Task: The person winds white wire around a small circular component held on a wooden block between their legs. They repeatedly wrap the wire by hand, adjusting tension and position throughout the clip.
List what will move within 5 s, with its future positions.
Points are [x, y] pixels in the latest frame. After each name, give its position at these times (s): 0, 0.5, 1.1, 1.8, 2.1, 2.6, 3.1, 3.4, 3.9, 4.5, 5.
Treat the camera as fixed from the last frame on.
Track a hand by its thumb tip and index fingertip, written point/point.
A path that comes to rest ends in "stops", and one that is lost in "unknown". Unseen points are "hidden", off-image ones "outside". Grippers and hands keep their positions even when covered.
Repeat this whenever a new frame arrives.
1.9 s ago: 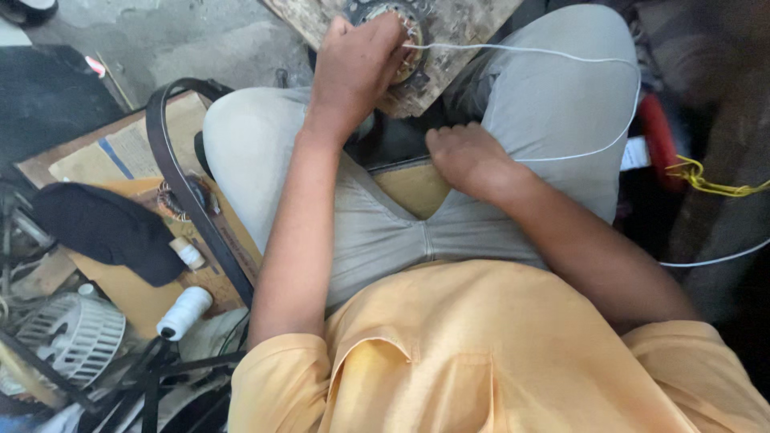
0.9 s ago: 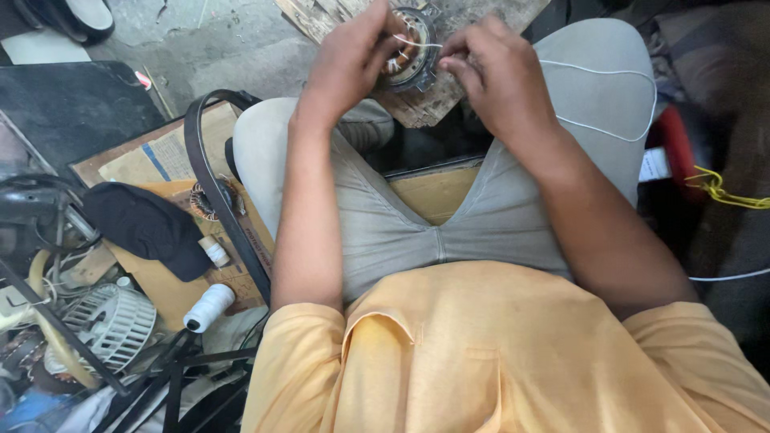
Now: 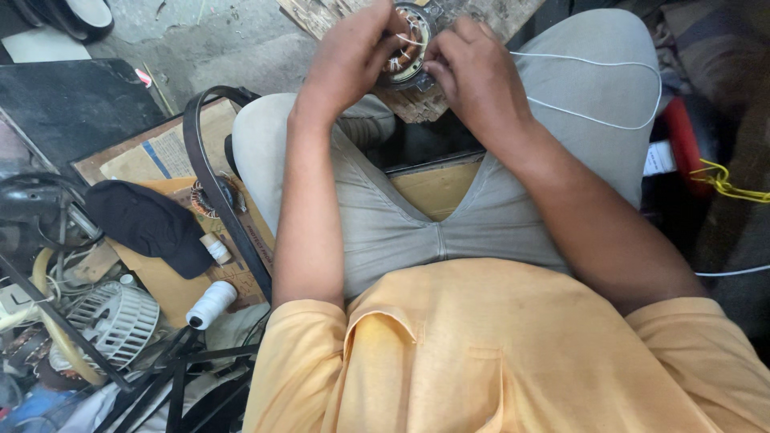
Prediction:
white binding thread: [638, 65] [637, 64] [641, 62] [643, 59] [646, 60] [653, 58] [654, 63] [648, 62] [457, 150] [430, 52] [446, 108]
left hand: [402, 39]/[393, 24] [403, 39]/[395, 27] [411, 55]/[407, 40] [400, 54]/[401, 38] [400, 54]/[402, 39] [409, 52]/[407, 35] [411, 59]/[397, 50] [409, 56]/[396, 49] [410, 51]/[397, 41] [412, 55]/[402, 41] [411, 58]/[410, 47]
right hand: [427, 66]/[434, 56] [422, 71]/[427, 61] [429, 73]/[433, 62] [426, 68]/[438, 55] [428, 71]/[439, 58] [430, 78]/[444, 59] [422, 65]/[432, 55] [422, 63]/[432, 53] [538, 363]/[533, 365] [414, 93]/[432, 74] [466, 74]/[452, 83]

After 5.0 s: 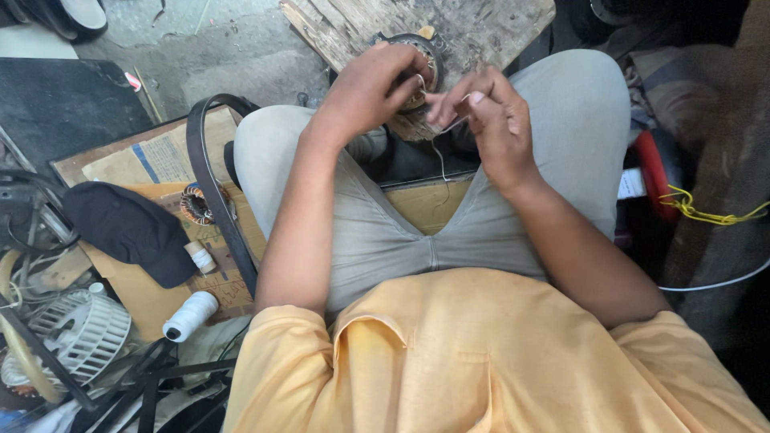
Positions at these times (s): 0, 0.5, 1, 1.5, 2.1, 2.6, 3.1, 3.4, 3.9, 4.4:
white binding thread: [450, 126] [455, 114] [447, 107] [444, 102] [452, 151] [448, 154] [437, 104] [442, 101] [498, 8] [445, 12]
left hand: [418, 82]/[418, 73] [422, 94]/[424, 77] [426, 89]/[424, 73] [425, 91]/[425, 74] [430, 98]/[419, 84] [425, 94]/[419, 77] [422, 103]/[414, 81] [426, 83]/[416, 84] [423, 61]/[410, 65] [416, 48]/[403, 47]
right hand: [473, 96]/[460, 103] [466, 82]/[480, 94] [451, 96]/[477, 93] [448, 108]/[465, 111] [437, 83]/[434, 108] [432, 73]/[436, 94] outside/[437, 23] outside/[442, 21] outside [527, 13]/[532, 3]

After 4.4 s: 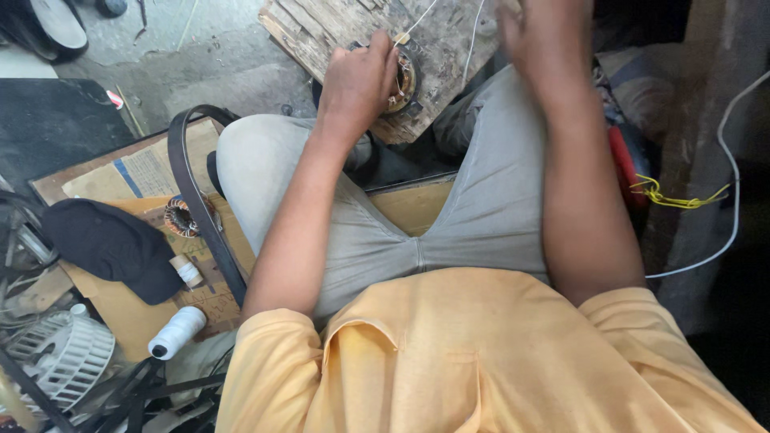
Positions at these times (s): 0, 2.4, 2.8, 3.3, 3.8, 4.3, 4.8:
white binding thread: [423, 16] [419, 10] [426, 11] [400, 11] [391, 14] stops
left hand: [397, 51]/[385, 50] [394, 49]/[382, 48] [394, 49]/[383, 48] [375, 32]/[369, 40] stops

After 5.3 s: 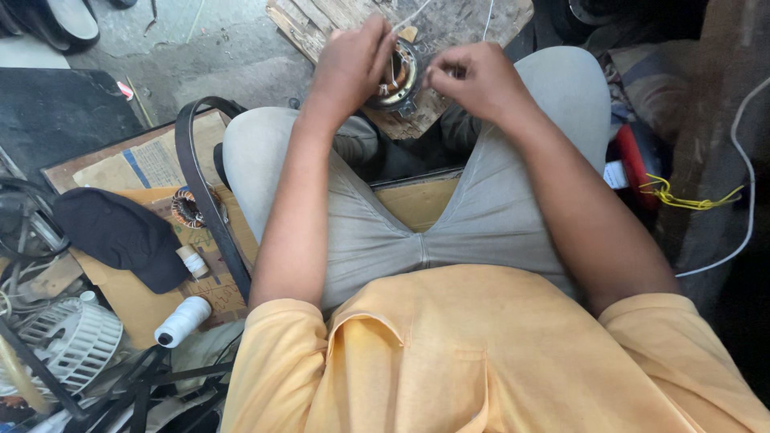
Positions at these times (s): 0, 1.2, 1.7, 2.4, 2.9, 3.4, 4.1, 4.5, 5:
white binding thread: [416, 13] [428, 16] [431, 12] [430, 9] [466, 151] [422, 105] [417, 111] [433, 97] [440, 102]
left hand: [395, 35]/[385, 37] [386, 62]/[375, 57] [386, 63]/[376, 59] [387, 62]/[377, 58] [397, 58]/[395, 61] [406, 68]/[404, 63] [422, 62]/[433, 32] [419, 61]/[446, 34] [406, 67]/[423, 47]
right hand: [430, 76]/[427, 80] [414, 99]/[420, 73] [420, 97]/[410, 87] [403, 51]/[405, 46] [585, 155]/[566, 179] [439, 149]/[444, 116] [426, 125]/[433, 122] [448, 103]/[456, 110] [461, 79]/[478, 90]

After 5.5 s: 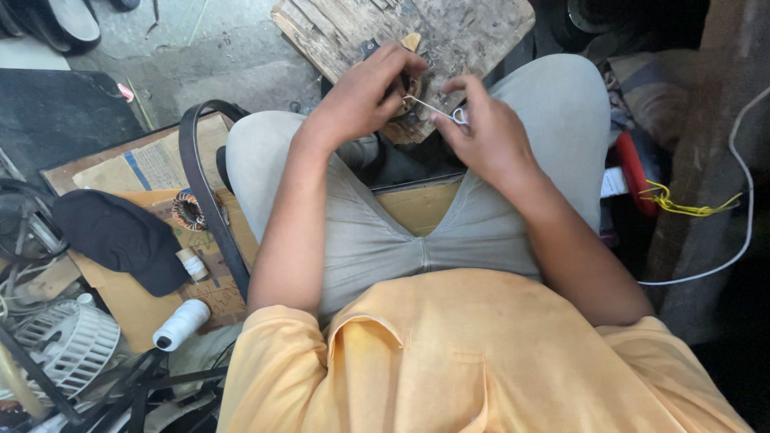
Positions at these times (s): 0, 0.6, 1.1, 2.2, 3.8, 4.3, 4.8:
white binding thread: [438, 112] [427, 112] hidden hidden hidden hidden [413, 22]
left hand: [400, 95]/[420, 65] [408, 101]/[407, 81] [407, 101]/[406, 73] [409, 72]/[398, 72] [405, 65]/[389, 60] stops
right hand: [435, 121]/[449, 93] [439, 129]/[448, 139] [408, 103]/[415, 113] [434, 9]/[436, 31] unknown

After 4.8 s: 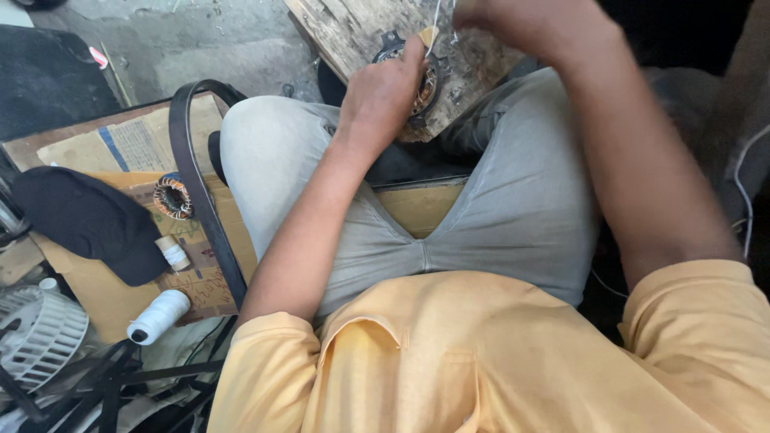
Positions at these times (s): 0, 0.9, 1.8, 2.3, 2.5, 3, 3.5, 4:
left hand: [426, 63]/[410, 54] [417, 42]/[402, 35] [411, 38]/[401, 28] [413, 38]/[403, 31] [414, 38]/[404, 31] [413, 40]/[403, 33] [425, 59]/[410, 50] [422, 64]/[413, 58]
right hand: [475, 33]/[475, 24] [496, 13]/[504, 4] [477, 100]/[484, 89] [470, 104]/[478, 94] [469, 106]/[474, 97] [465, 97]/[477, 91] [455, 122]/[459, 114] [442, 119]/[449, 106]

